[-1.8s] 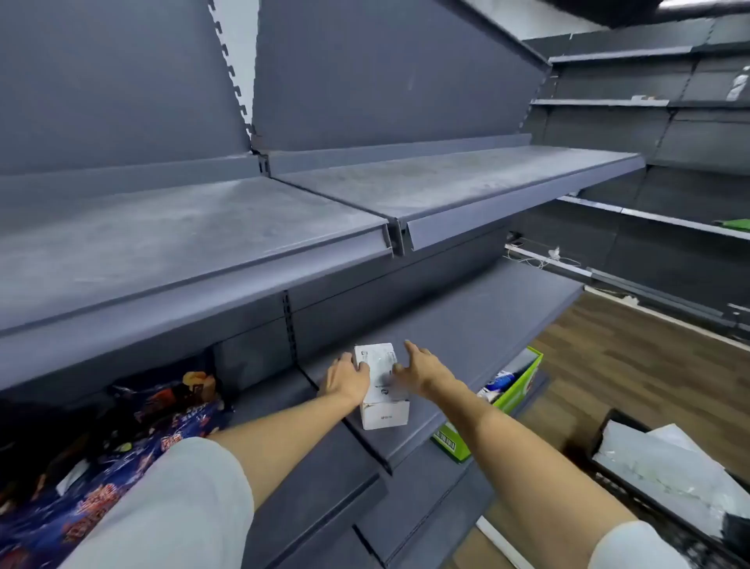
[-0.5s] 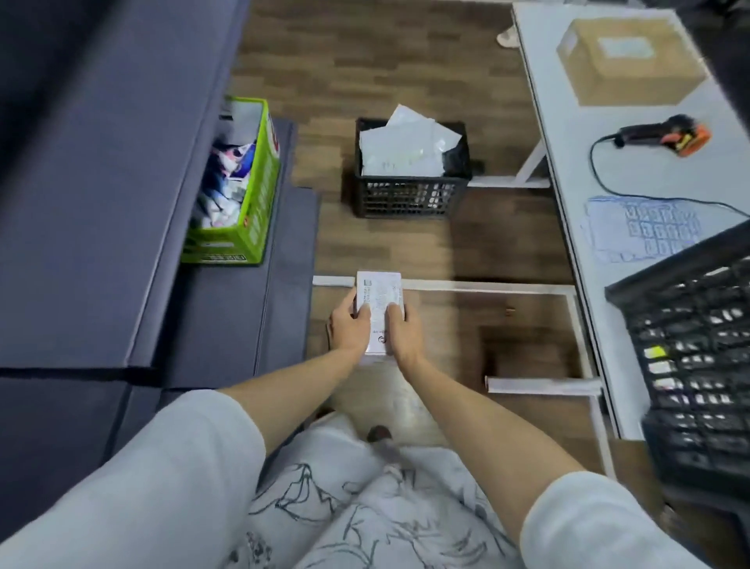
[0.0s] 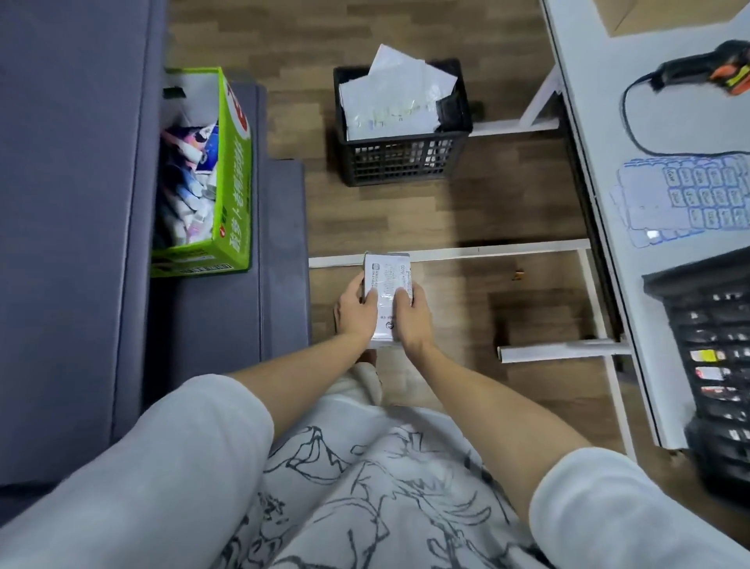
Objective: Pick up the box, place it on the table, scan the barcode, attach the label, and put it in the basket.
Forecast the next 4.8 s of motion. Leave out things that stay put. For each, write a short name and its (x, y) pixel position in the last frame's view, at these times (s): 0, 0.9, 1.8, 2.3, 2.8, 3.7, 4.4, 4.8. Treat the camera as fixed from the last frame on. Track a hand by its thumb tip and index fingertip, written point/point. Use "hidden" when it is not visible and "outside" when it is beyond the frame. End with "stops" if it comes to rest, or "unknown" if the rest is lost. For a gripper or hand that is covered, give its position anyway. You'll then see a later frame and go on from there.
small white box: (387, 296) (411, 136) outside outside outside outside outside outside
black and orange barcode scanner: (707, 69) (707, 69) (707, 69) (707, 69) (707, 69) (707, 69) (707, 69) (723, 55)
left hand: (373, 293)/(371, 272) (398, 132)/(397, 116) outside outside outside outside outside outside
right hand: (399, 293)/(392, 285) (423, 126)/(414, 132) outside outside outside outside outside (701, 34)/(733, 61)

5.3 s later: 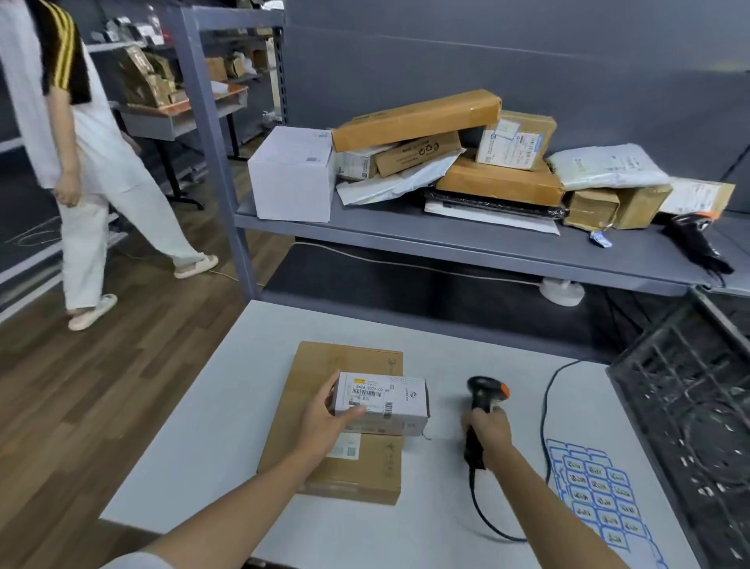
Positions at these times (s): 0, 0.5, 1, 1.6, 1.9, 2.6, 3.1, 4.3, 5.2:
black and orange barcode scanner: (482, 413) (423, 414) (422, 415) (473, 423) (462, 441) (463, 457) stops
sheet of blue-bordered handwritten labels: (596, 502) (596, 502) (596, 502) (596, 502) (596, 502) (596, 502) (602, 518) (381, 362) (388, 392)
small blue-bordered label sticker: hidden hidden hidden hidden hidden (611, 534) hidden (386, 362) (390, 367)
left hand: (364, 412)/(341, 373) (376, 403)/(352, 368) (376, 403)/(351, 366) (366, 404)/(345, 363) (367, 403)/(346, 362) (367, 402)/(348, 363) (369, 404)/(348, 364) (378, 354)/(384, 348) (381, 360)/(391, 362)
right hand: (466, 426)/(470, 419) (408, 400)/(406, 418) (407, 400)/(402, 420) (455, 425)/(470, 430) (442, 451)/(470, 443) (610, 529)/(658, 551) (625, 526)/(643, 532) (398, 368)/(403, 344) (391, 372)/(390, 371)

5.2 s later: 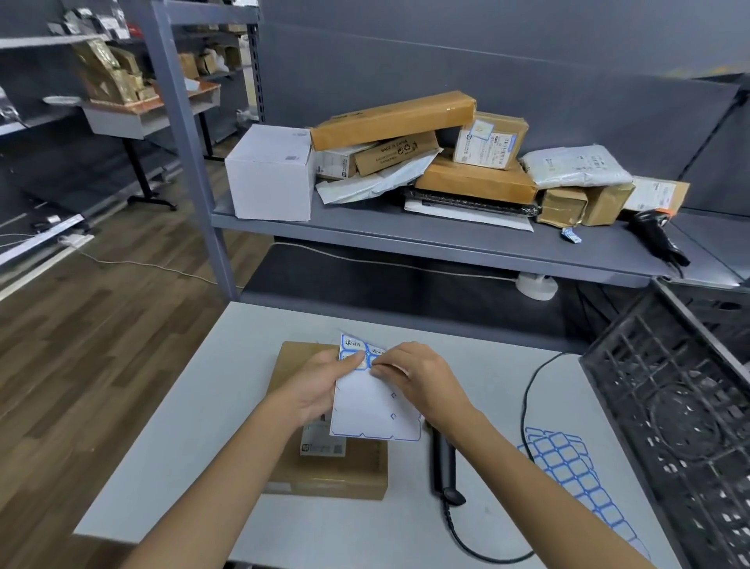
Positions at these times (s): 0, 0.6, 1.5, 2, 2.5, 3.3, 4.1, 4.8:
small white box: hidden hidden (360, 395) (360, 395) (360, 395) (373, 392) (383, 393) (406, 497)
sheet of blue-bordered handwritten labels: (373, 387) (355, 368) (294, 357) (269, 364) (303, 363) (559, 475) (565, 488) (565, 488)
small blue-bordered label sticker: (374, 364) (361, 352) (377, 356) (370, 385) (370, 386) (369, 387) (379, 376) (415, 438)
left hand: (365, 356)/(376, 357) (345, 353)/(356, 343) (283, 339)/(278, 331) (255, 344)/(249, 335) (287, 338)/(282, 332) (368, 397)/(342, 346) (376, 395)/(336, 351) (401, 496)/(353, 425)
right hand: (375, 367)/(375, 366) (367, 353)/(365, 355) (377, 351)/(373, 358) (367, 397)/(368, 399) (368, 399)/(360, 382) (575, 486)/(593, 489) (504, 405)/(522, 382) (432, 472)/(461, 439)

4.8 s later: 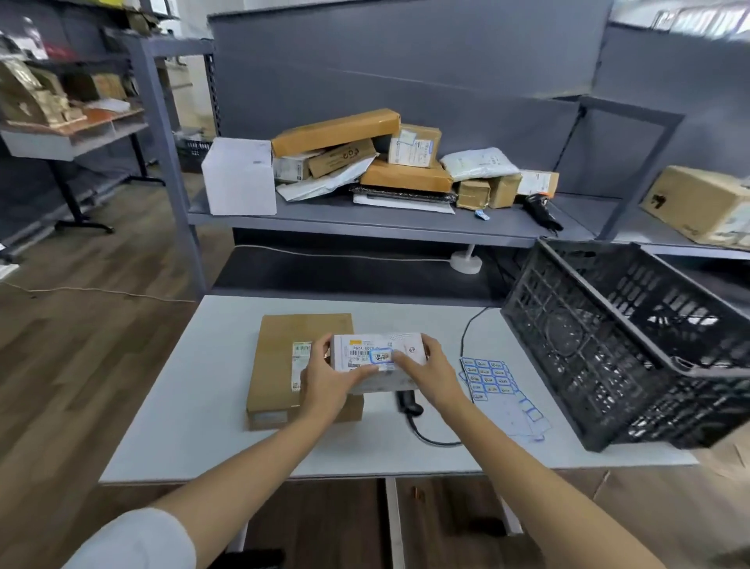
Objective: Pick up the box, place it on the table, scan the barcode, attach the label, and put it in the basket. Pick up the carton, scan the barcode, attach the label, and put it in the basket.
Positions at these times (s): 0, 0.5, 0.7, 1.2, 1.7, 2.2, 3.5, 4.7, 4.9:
small white box: (379, 360) (522, 347) (616, 346) (716, 319) (666, 273) (601, 288) (569, 297) (625, 309) (625, 309)
small blue-bordered label sticker: (381, 355) (519, 343) (605, 338) (699, 312) (660, 269) (597, 284) (563, 296) hidden hidden
left hand: (375, 369)/(337, 336) (507, 360)/(468, 304) (590, 353)/(551, 299) (685, 325)/(644, 278) (644, 267)/(617, 250) (551, 258)/(539, 250) (518, 299)/(503, 284) (461, 419)/(437, 398) (441, 424)/(416, 403)
right hand: (394, 353)/(412, 337) (556, 350)/(545, 341) (651, 348)/(637, 336) (739, 324)/(730, 305) (681, 273)/(671, 276) (619, 280)/(615, 288) (584, 287)/(589, 284) (493, 396)/(478, 371) (475, 398)/(461, 371)

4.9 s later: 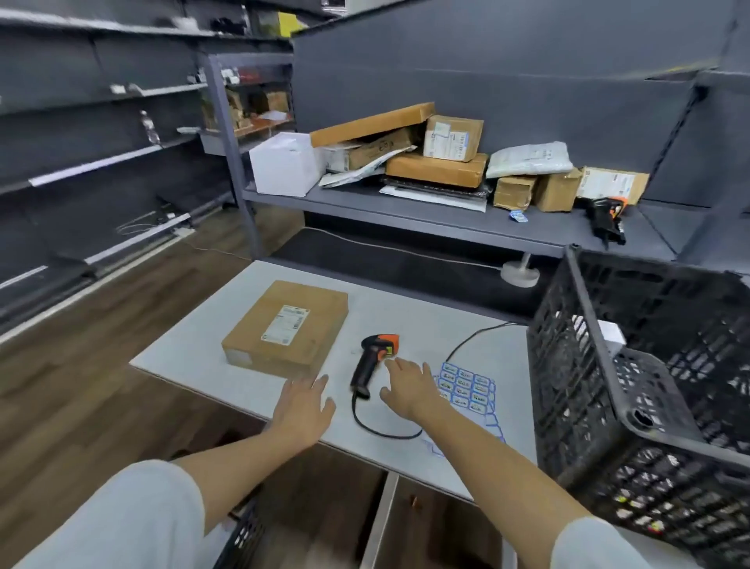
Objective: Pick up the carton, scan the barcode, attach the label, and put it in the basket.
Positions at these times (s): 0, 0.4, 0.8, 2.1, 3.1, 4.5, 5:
black and orange barcode scanner: (370, 360) (370, 360) (370, 360) (364, 322) (343, 307) (366, 348) (366, 348)
sheet of blue-bordered handwritten labels: (465, 402) (465, 402) (465, 402) (465, 402) (465, 402) (465, 402) (467, 417)
flat brown carton with shipping label: (287, 327) (287, 327) (287, 327) (342, 343) (353, 342) (320, 338) (318, 335)
left hand: (330, 392)/(324, 370) (290, 355)/(291, 337) (248, 325)/(250, 320) (308, 325)/(294, 317) (317, 326)/(304, 320) (283, 322)/(272, 317) (284, 312)/(275, 309)
right hand: (382, 384)/(388, 357) (335, 354)/(343, 337) (311, 340)/(326, 331) (365, 312)/(361, 322) (343, 300)/(339, 308) (456, 383)/(472, 394) (465, 403)/(501, 417)

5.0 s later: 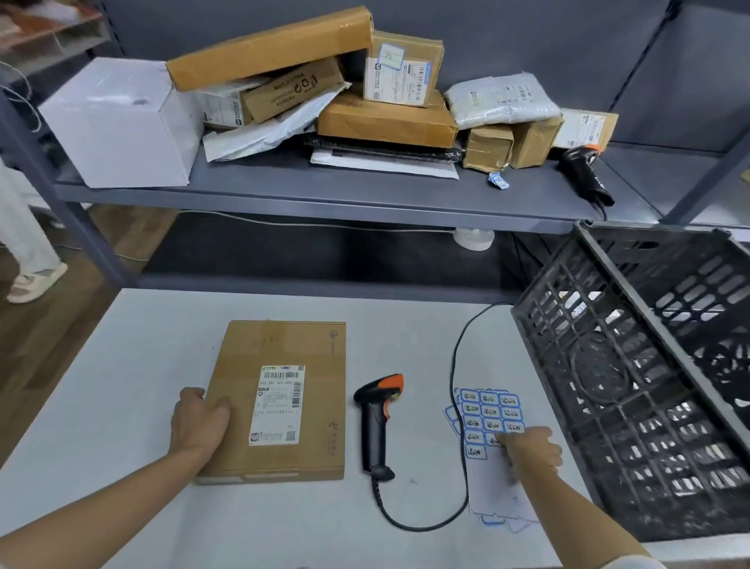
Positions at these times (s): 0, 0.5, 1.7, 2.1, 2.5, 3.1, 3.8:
sheet of blue-bordered handwritten labels: (497, 449) (457, 359) (263, 364) (258, 365) (255, 352) (265, 375) (262, 377)
flat brown carton with shipping label: (278, 400) (279, 402) (257, 417) stops
left hand: (221, 401)/(200, 393) (252, 373)/(236, 357) (254, 352)/(257, 346) (252, 351)/(253, 344) (251, 348)/(252, 340) (265, 353)/(261, 343) (262, 348)/(263, 339)
right hand: (494, 436)/(535, 441) (473, 334)/(484, 339) (264, 374)/(264, 357) (263, 376)/(261, 364) (258, 369)/(264, 356) (274, 359)/(278, 351) (270, 362)/(268, 360)

